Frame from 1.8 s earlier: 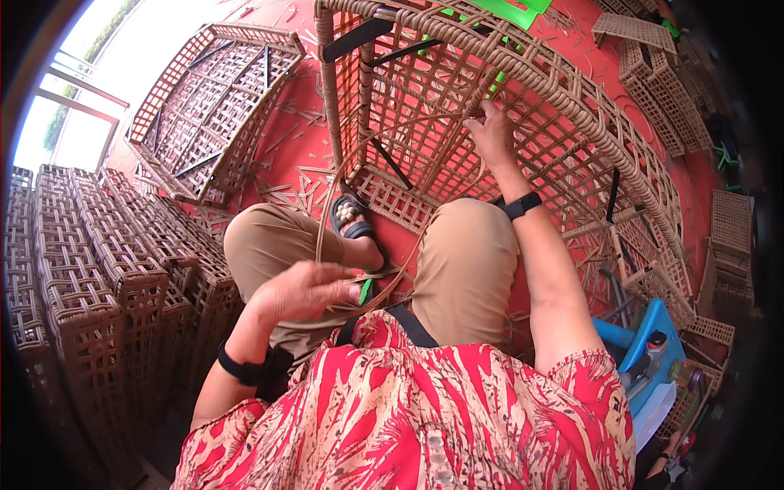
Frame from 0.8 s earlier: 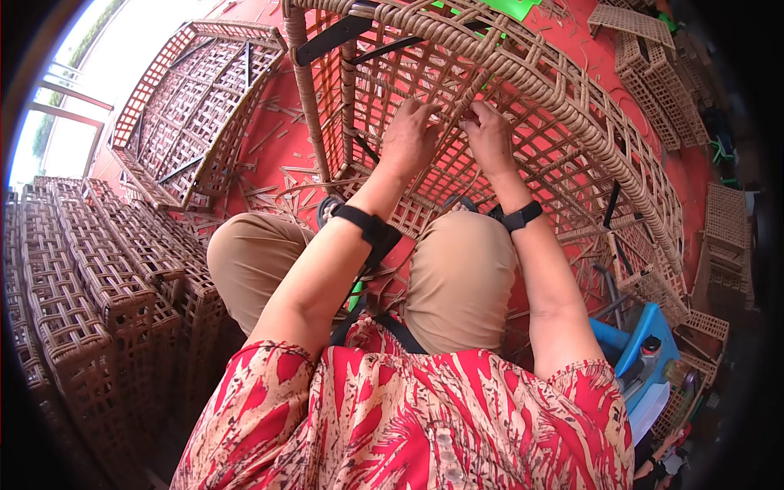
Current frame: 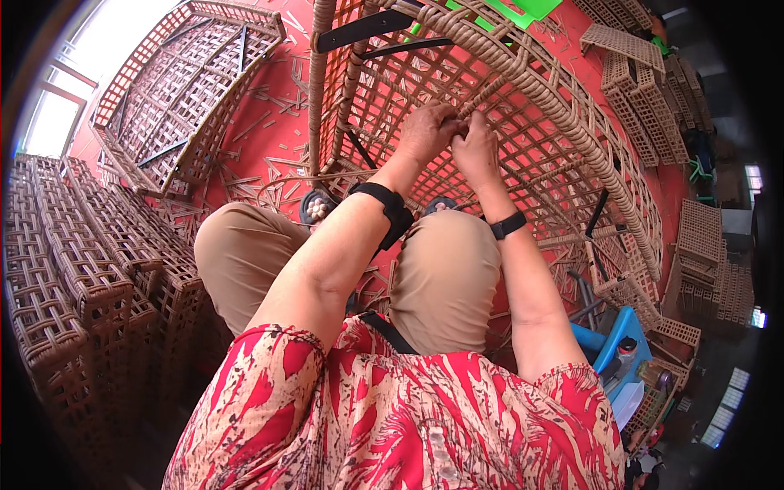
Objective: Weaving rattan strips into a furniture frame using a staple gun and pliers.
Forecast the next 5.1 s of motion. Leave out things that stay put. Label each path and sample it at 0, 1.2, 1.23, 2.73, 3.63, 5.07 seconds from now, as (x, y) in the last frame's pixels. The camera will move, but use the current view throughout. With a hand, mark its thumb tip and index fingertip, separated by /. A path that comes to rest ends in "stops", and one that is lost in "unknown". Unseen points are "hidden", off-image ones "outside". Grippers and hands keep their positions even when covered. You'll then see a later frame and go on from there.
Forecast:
long tan rattan strip: (458, 122) (433, 145) (435, 150) (460, 131) (462, 135) (460, 146)
left hand: (461, 124)/(454, 119) (442, 169)/(422, 168) (438, 182)/(417, 181) (456, 131)/(451, 127) (459, 132)/(456, 127) (457, 140)/(455, 133)
right hand: (461, 132)/(467, 118) (458, 128)/(466, 123) (456, 129)/(467, 125) (470, 132)/(465, 122) (469, 136)/(483, 116) (463, 144)/(470, 114)

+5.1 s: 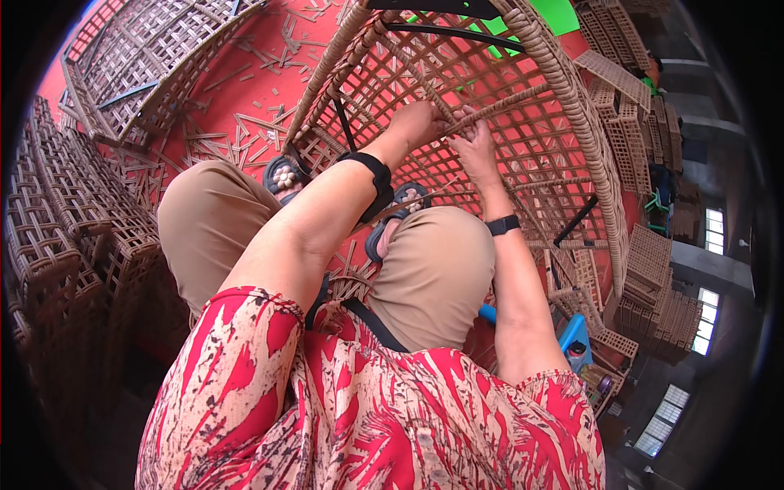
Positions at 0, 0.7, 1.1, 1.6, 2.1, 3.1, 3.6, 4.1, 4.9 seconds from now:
woven rattan furniture frame: (472, 135) (473, 132) (486, 127) (466, 111) (453, 111) (482, 137) (464, 116) (456, 111) (475, 121)
long tan rattan strip: (446, 137) (424, 174) (427, 131) (419, 143) (422, 149) (411, 182) (439, 138) (422, 133) (431, 183)
left hand: (444, 131)/(443, 123) (431, 140)/(437, 142) (411, 152)/(410, 142) (384, 183)/(377, 173) (374, 207)/(367, 199) (345, 254)/(344, 243) (396, 156)/(382, 144) (380, 165)/(367, 160) (406, 290)/(410, 278)
right hand: (451, 136)/(464, 109) (475, 151)/(486, 131) (559, 142)/(591, 135) (528, 84)/(560, 74) (524, 81)/(552, 68) (544, 115)/(574, 112) (527, 91)/(565, 72) (520, 86)/(554, 61) (438, 93)/(431, 104)

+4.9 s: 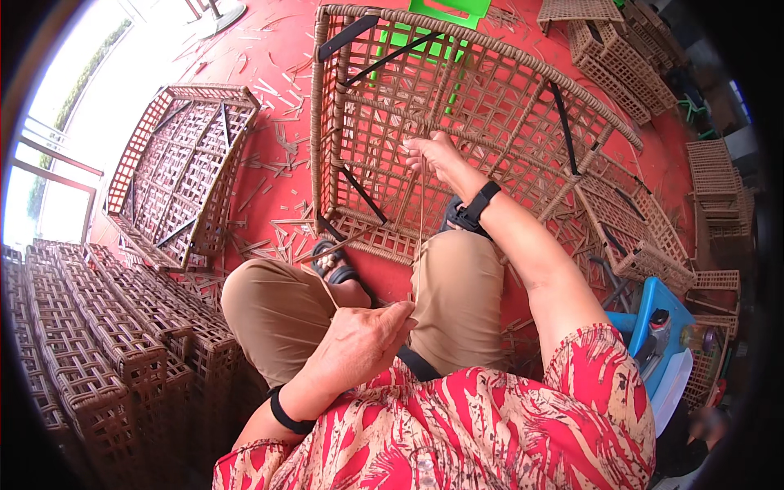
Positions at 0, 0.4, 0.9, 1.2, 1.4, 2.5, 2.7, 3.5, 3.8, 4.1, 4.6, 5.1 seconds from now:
long tan rattan strip: (421, 220) (443, 226) (421, 276) (423, 270) (411, 268) (421, 192) (406, 241) (418, 198) (426, 211) (424, 191) (398, 207) (394, 223)
left hand: (406, 325)/(408, 314) (398, 197)/(403, 200) (438, 144)/(442, 142) (435, 141)/(438, 140) (425, 141)/(429, 139) (412, 223)/(423, 210) (397, 317)/(385, 318) (417, 145)/(416, 137) (427, 154)/(417, 150) (426, 217)/(415, 207) (409, 156)/(408, 154) (414, 154)/(419, 151)
right hand: (406, 135)/(410, 146) (426, 145)/(425, 151) (452, 149)/(450, 153) (446, 143)/(441, 148) (438, 145)/(432, 155) (411, 148)/(423, 147) (424, 142)/(428, 141) (426, 146)/(418, 145) (420, 154)/(415, 157) (412, 145)/(419, 148) (425, 148)/(421, 145) (427, 148)/(420, 157)

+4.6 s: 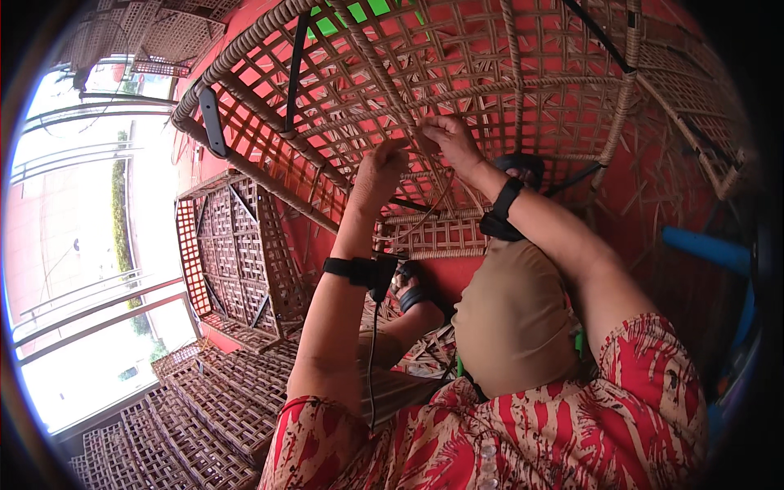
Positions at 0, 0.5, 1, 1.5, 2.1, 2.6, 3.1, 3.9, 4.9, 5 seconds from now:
long tan rattan strip: (429, 214) (434, 232) (452, 235) (436, 263) (438, 197) (470, 285) (446, 264) (460, 235) (457, 263) (462, 268)
left hand: (405, 156)/(407, 148) (415, 142)/(419, 133) (438, 331)/(434, 321) (418, 143)/(424, 128) (440, 239)/(430, 231) (437, 188)/(439, 197) (419, 148)/(425, 137) (419, 146)/(413, 145) (423, 159)/(419, 148) (433, 151)/(424, 149)
right hand: (423, 127)/(417, 124) (425, 126)/(425, 138) (417, 142)/(425, 143) (430, 133)/(424, 133) (408, 145)/(424, 145) (430, 141)/(425, 131) (426, 134)/(423, 133) (437, 133)/(435, 122) (430, 146)/(425, 141) (432, 142)/(427, 142)

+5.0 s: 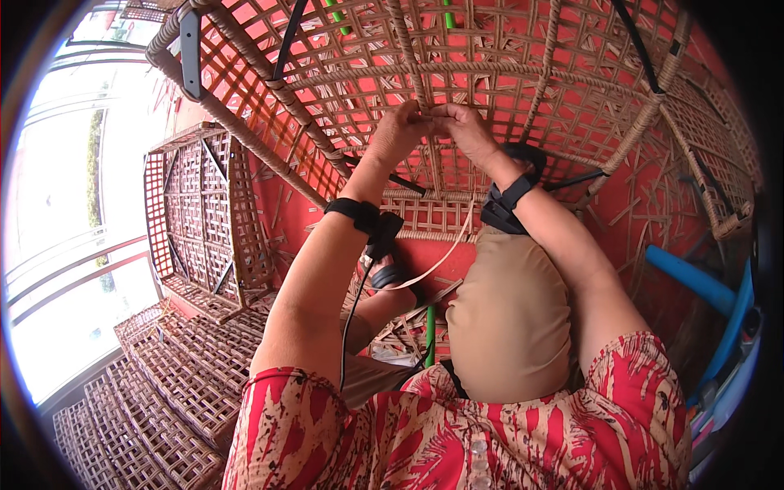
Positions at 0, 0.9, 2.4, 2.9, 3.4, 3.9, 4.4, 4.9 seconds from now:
long tan rattan strip: (446, 255) (443, 243) (455, 192) (419, 143) (478, 244) (462, 220) (447, 233) (485, 200)
left hand: (432, 126)/(421, 122) (418, 142)/(408, 140) (436, 131)/(428, 123) (410, 164)/(402, 160) (444, 295)/(446, 292) (438, 133)/(432, 117) (424, 145)/(416, 134) (464, 258)/(456, 261)
right hand: (432, 117)/(426, 116) (423, 119)/(428, 116) (445, 124)/(440, 115) (430, 130)/(428, 111) (434, 134)/(435, 125) (451, 128)/(443, 115) (441, 132)/(430, 111) (441, 136)/(443, 129)

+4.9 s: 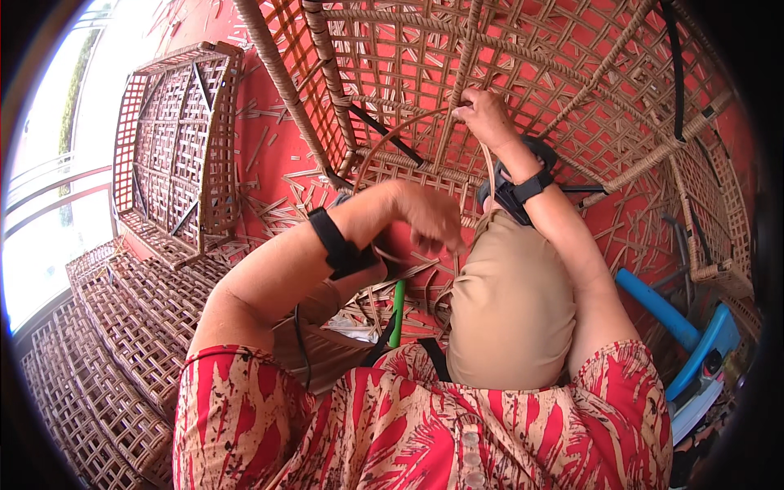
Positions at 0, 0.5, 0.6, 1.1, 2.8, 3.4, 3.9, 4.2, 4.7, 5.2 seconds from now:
long tan rattan strip: (488, 184) (460, 203) (459, 209) (497, 184) (460, 225) (419, 211) (436, 177) (477, 219) (460, 199) (470, 208)
left hand: (459, 238)/(446, 238) (453, 116)/(446, 110) (453, 116)/(447, 111) (439, 113)/(432, 98) (444, 114)/(438, 102) (437, 122)/(429, 113) (403, 260)/(409, 252) (430, 327)/(415, 324) (459, 118)/(452, 114) (457, 126)/(454, 113)
right hand: (455, 111)/(458, 104) (466, 104)/(464, 102) (464, 105)/(461, 103) (462, 109)/(446, 84) (456, 117)/(444, 98) (456, 109)/(448, 93) (447, 118)/(455, 112) (451, 119)/(451, 110) (466, 113)/(467, 110) (468, 117)/(469, 113)

